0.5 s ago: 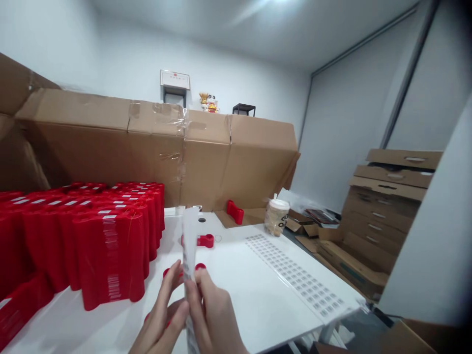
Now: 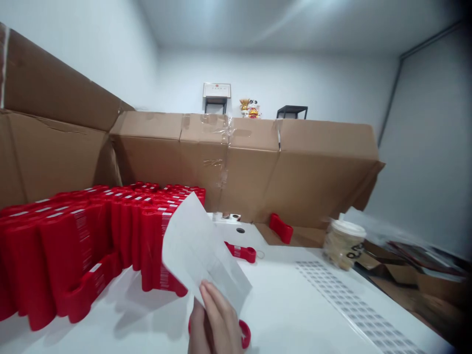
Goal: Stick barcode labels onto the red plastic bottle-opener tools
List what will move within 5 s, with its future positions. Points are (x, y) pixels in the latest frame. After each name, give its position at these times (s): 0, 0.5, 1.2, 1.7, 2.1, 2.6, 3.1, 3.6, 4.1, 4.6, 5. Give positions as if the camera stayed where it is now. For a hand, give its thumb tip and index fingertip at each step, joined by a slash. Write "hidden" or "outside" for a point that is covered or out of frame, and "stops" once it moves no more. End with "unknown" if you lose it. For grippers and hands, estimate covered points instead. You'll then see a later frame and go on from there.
barcode label sheet: (203, 256) (252, 267) (269, 311) (260, 318) (259, 317) (262, 322) (271, 324) (270, 326) (267, 326) (324, 343) outside

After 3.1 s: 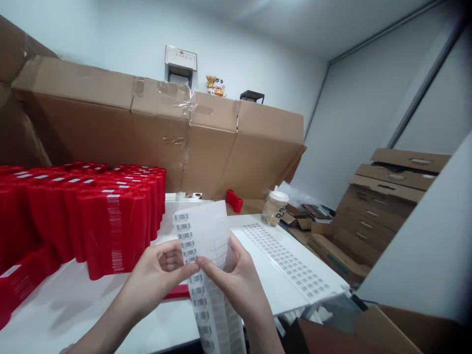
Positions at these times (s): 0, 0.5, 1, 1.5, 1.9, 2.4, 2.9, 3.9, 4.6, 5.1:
barcode label sheet: (209, 273) (208, 275) (207, 276) (248, 276) (252, 281) (245, 284) (240, 280) (217, 264) (214, 259) (210, 261)
stack of red plastic bottle openers: (177, 291) (177, 291) (177, 291) (177, 291) (178, 291) (177, 291) (168, 288) (192, 289) (189, 275) (188, 273)
left hand: (203, 262)/(198, 258) (192, 244)/(187, 240) (193, 247)/(193, 234) (194, 278)/(194, 265) (182, 297)/(182, 288) (181, 296)/(180, 286) (186, 287)/(181, 290) (216, 283)/(190, 316) (189, 205)/(189, 204) (185, 203)/(180, 203)
right hand: (198, 256)/(204, 233) (195, 259)/(203, 235) (197, 257)/(203, 236) (234, 239)/(242, 224) (241, 241)/(248, 230) (231, 245)/(237, 231) (228, 244)/(233, 232) (219, 280)/(216, 246) (207, 258)/(208, 251) (203, 262)/(211, 268)

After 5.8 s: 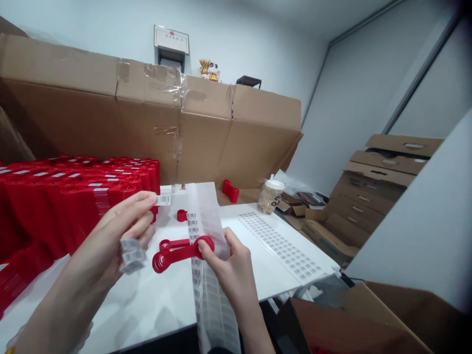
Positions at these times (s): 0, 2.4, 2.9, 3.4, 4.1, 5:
barcode label sheet: (210, 264) (222, 254) (226, 252) (222, 258) (225, 260) (220, 257)
stack of red plastic bottle openers: (183, 253) (193, 237) (194, 239) (187, 252) (191, 250) (188, 253)
small barcode sticker: (164, 200) (192, 236) (191, 239) (192, 253) (198, 250) (195, 255)
left hand: (160, 197)/(148, 215) (183, 244)/(142, 215) (172, 227)/(152, 211) (154, 239)/(161, 238) (161, 262)/(167, 236) (153, 238)/(162, 234)
right hand: (203, 239)/(208, 245) (220, 229)/(223, 227) (224, 229)/(229, 228) (223, 231)/(220, 222) (227, 228)/(225, 220) (218, 241)/(214, 226)

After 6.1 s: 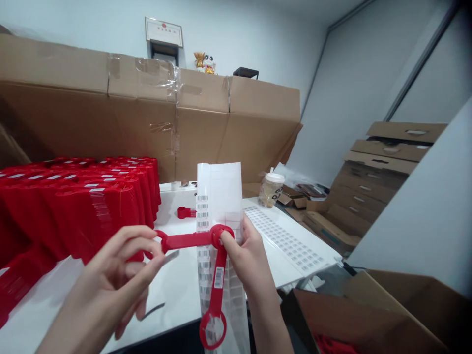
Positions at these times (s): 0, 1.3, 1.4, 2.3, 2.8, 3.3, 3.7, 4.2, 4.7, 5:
small barcode sticker: (219, 277) (214, 285) (213, 287) (216, 285) (218, 278) (216, 281) (215, 282) (214, 282) (215, 285) (219, 274)
small barcode sticker: (170, 257) (184, 242) (184, 243) (184, 245) (173, 251) (186, 245) (186, 246) (187, 244) (188, 244) (194, 234)
left hand: (171, 246)/(157, 236) (180, 229)/(165, 228) (181, 231)/(165, 229) (181, 238)/(164, 232) (171, 237)/(161, 235) (186, 233)/(170, 231) (185, 235)/(170, 231) (183, 234)/(170, 232) (187, 234)/(168, 231) (181, 230)/(151, 227)

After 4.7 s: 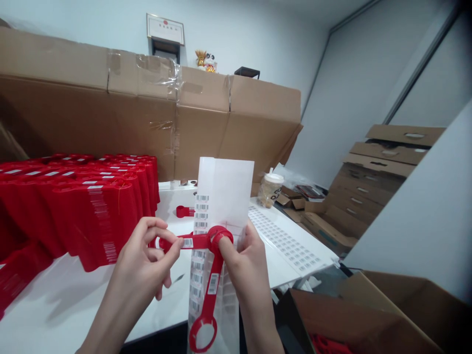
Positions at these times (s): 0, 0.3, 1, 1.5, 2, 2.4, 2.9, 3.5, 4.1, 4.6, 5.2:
barcode label sheet: (220, 251) (223, 248) (222, 237) (217, 249) (213, 253) (219, 255) (230, 259) (222, 258) (223, 255) stops
stack of red plastic bottle openers: (206, 250) (208, 244) (201, 246) (202, 243) (197, 246) (204, 247) (217, 250) (209, 252) stops
small barcode sticker: (213, 284) (218, 273) (209, 276) (217, 266) (225, 267) (232, 272) (236, 281) (219, 277) (218, 285) stops
small barcode sticker: (187, 243) (193, 233) (188, 239) (195, 236) (197, 243) (208, 246) (220, 276) (210, 271) (206, 280) stops
small barcode sticker: hidden hidden hidden hidden hidden hidden hidden (181, 250) (189, 244) (189, 242) (191, 239)
left hand: (186, 233)/(167, 230) (180, 229)/(150, 225) (185, 230)/(170, 232) unknown
right hand: (215, 229)/(218, 214) (221, 224)/(225, 211) (221, 231)/(229, 222) (219, 220)/(219, 208) (217, 226)/(213, 213) (222, 226)/(218, 211) (225, 228)/(223, 210) (221, 230)/(220, 212) stops

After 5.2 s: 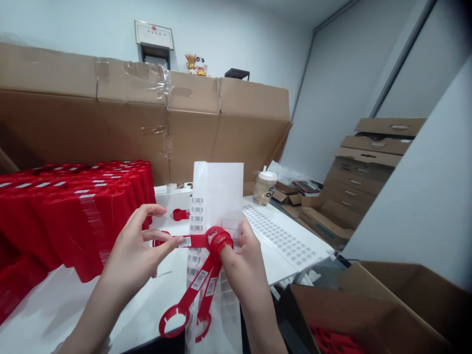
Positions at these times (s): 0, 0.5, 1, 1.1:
small barcode sticker: (211, 286) (217, 276) hidden hidden
small barcode sticker: (199, 280) (208, 269) (211, 276) (209, 277)
small barcode sticker: (184, 241) (192, 233) (192, 239) (191, 240)
left hand: (185, 232)/(167, 215) (167, 221)/(167, 221) (189, 242)/(171, 226) (189, 241)/(170, 228)
right hand: (211, 231)/(213, 210) (221, 223)/(224, 207) stops

